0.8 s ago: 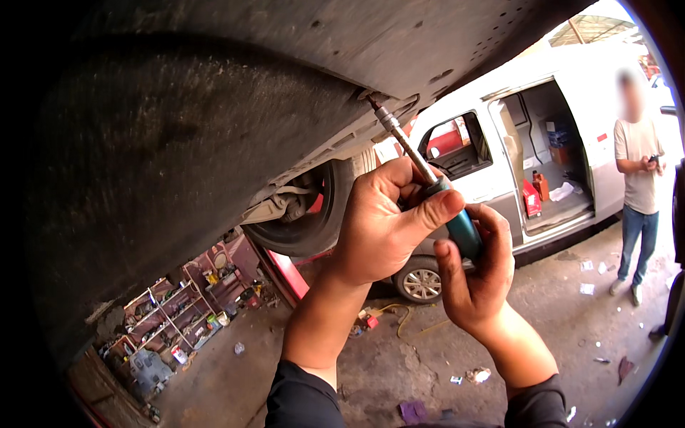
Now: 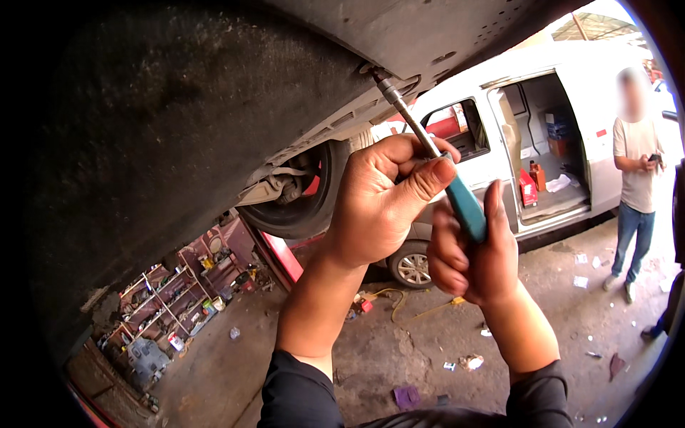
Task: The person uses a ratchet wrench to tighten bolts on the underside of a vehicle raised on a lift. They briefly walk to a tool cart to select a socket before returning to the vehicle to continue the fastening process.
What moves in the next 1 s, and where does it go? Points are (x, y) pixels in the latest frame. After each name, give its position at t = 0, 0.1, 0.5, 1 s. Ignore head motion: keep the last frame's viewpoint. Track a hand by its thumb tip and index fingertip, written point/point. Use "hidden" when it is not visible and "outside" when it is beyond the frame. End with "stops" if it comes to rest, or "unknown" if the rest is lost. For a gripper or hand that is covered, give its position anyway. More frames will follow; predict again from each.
left hand: (448, 160)/(455, 160) (454, 162)/(444, 169) (453, 162)/(460, 165) (441, 160)/(459, 163)
right hand: (501, 185)/(454, 214) (464, 206)/(463, 186) (479, 186)/(447, 206) (480, 176)/(458, 238)

